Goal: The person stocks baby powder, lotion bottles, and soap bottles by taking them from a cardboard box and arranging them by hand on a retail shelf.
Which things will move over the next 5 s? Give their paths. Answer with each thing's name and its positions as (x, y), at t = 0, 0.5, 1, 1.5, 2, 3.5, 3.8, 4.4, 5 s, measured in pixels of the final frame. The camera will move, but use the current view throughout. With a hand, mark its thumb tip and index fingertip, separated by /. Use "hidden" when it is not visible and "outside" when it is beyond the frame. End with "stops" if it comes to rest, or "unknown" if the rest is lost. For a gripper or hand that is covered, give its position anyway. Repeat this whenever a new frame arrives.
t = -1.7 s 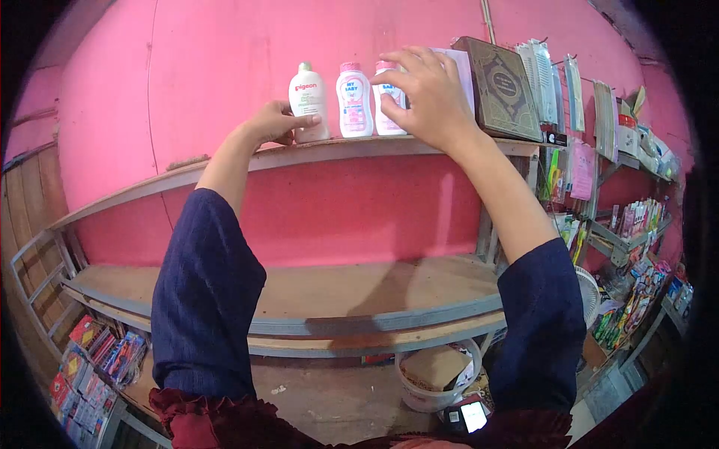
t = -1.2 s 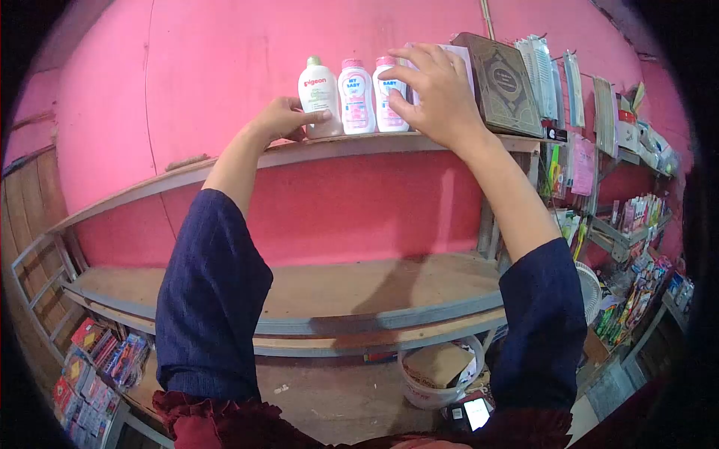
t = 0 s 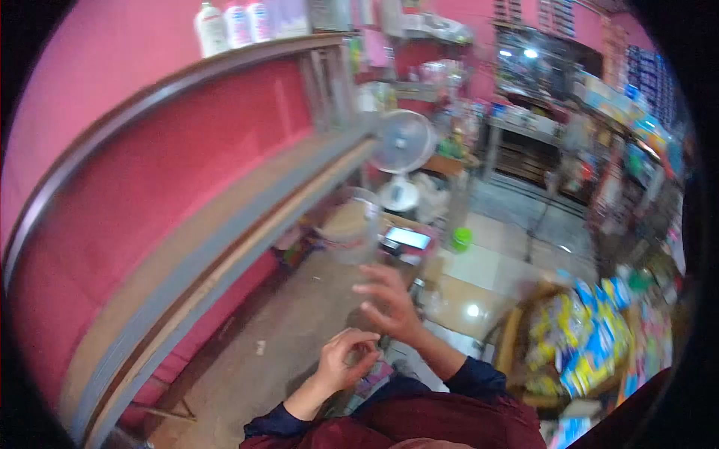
orange-capped powder bottle with orange label: hidden hidden hidden hidden hidden outside outside (382, 444) (238, 328)
orange-capped My Baby bottle with green label: hidden hidden hidden hidden hidden hidden hidden outside (217, 300)
left hand: (374, 351)/(374, 336) outside unknown
right hand: (366, 310)/(358, 292) outside unknown

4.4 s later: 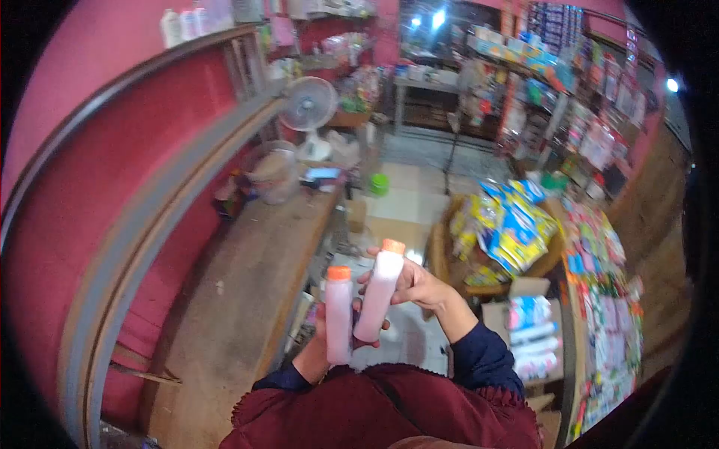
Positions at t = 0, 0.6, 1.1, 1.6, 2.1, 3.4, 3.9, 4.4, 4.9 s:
orange-capped powder bottle with orange label: (338, 315) (203, 223) (130, 75) (116, 48) (126, 33) hidden hidden hidden hidden
orange-capped My Baby bottle with green label: (379, 292) (190, 133) (173, 14) (164, 24) (172, 20) (181, 18) stops
left hand: (311, 301)/(356, 308) (183, 201)/(194, 189) (144, 49)/(134, 60) (125, 27)/(104, 45) (124, 22)/(106, 38) (140, 18)/(123, 34) (148, 38)/(139, 41) (144, 43)/(133, 43) (144, 50)/(135, 49)
right hand: (393, 305)/(369, 252) (209, 149)/(199, 122) (165, 19)/outside (159, 31)/(162, 7) (165, 44)/(162, 38) (168, 48)/(169, 46) stops

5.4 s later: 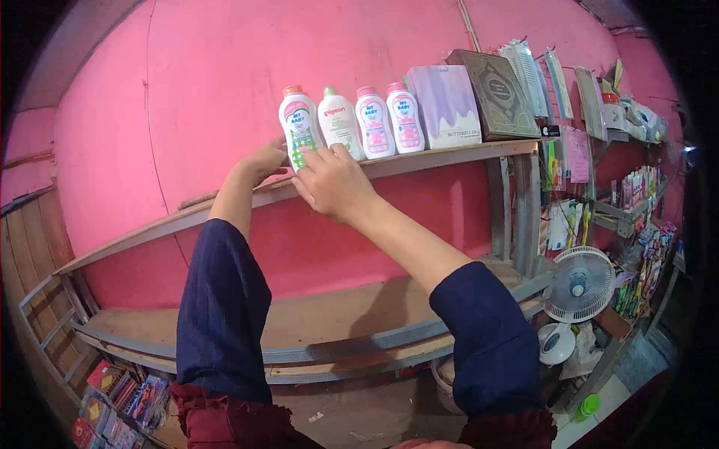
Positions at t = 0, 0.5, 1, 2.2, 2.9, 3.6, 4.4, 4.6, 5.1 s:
left hand: (303, 155)/(301, 141) (287, 158)/(287, 137) (274, 383)/(288, 382) unknown
right hand: (299, 184)/(311, 179) (296, 186)/(306, 178) (316, 408)/(310, 395) unknown

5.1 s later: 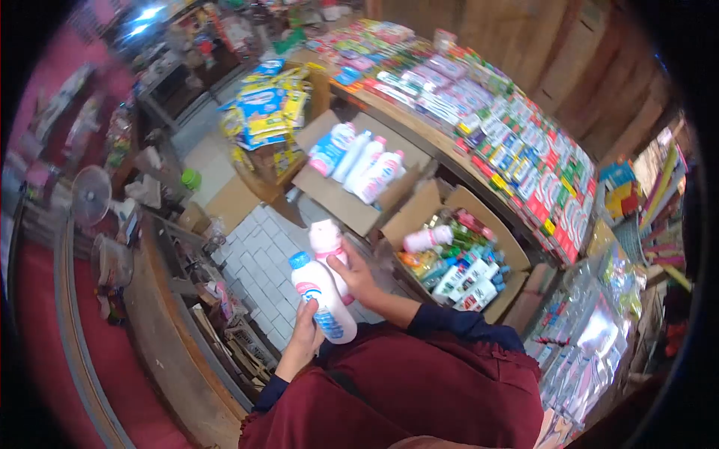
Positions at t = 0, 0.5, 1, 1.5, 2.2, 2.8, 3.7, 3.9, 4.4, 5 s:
blue-capped My Baby powder bottle: (322, 299) (161, 308) (111, 335) (35, 300) hidden hidden hidden hidden hidden hidden
pink Cussons baby bottle: (333, 257) (135, 276) (94, 323) (47, 334) hidden hidden hidden hidden hidden hidden
left hand: (307, 301)/(319, 284) (152, 314)/(154, 295) (107, 337)/(111, 331) (51, 319)/(52, 352) unknown
right hand: (328, 259)/(336, 233) (155, 307)/(135, 282) (113, 337)/(92, 325) (36, 288)/(25, 287) unknown

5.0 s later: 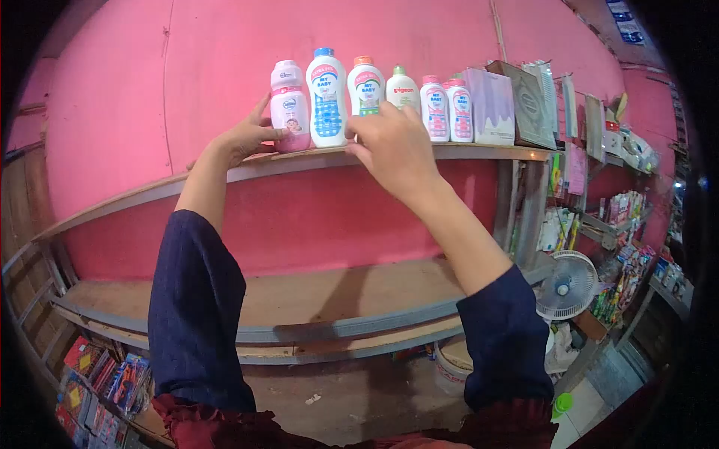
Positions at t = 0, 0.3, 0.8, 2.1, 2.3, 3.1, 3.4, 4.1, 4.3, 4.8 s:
left hand: (294, 129)/(270, 94) (273, 110)/(239, 78) outside unknown
right hand: (358, 144)/(358, 138) (405, 223)/(416, 210) outside unknown

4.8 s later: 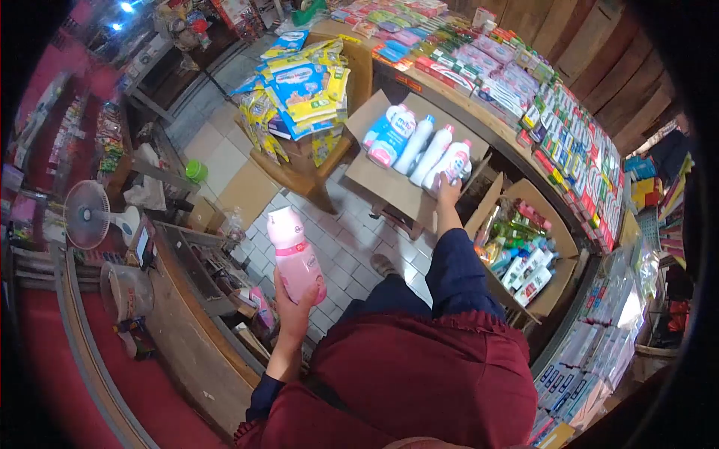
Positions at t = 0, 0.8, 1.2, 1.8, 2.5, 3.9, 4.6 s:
pink Cussons baby bottle: (297, 257) (299, 167) (166, 314) hidden hidden hidden hidden
large white My Baby bottle with pink cap: (448, 167) (369, 109) (116, 306) hidden hidden hidden hidden
left hand: (314, 286)/(286, 261) (301, 204)/(306, 170) (202, 343)/(178, 296) outside unknown
right hand: (441, 171)/(455, 176) (368, 145)/(395, 98) (172, 301)/(141, 283) outside unknown

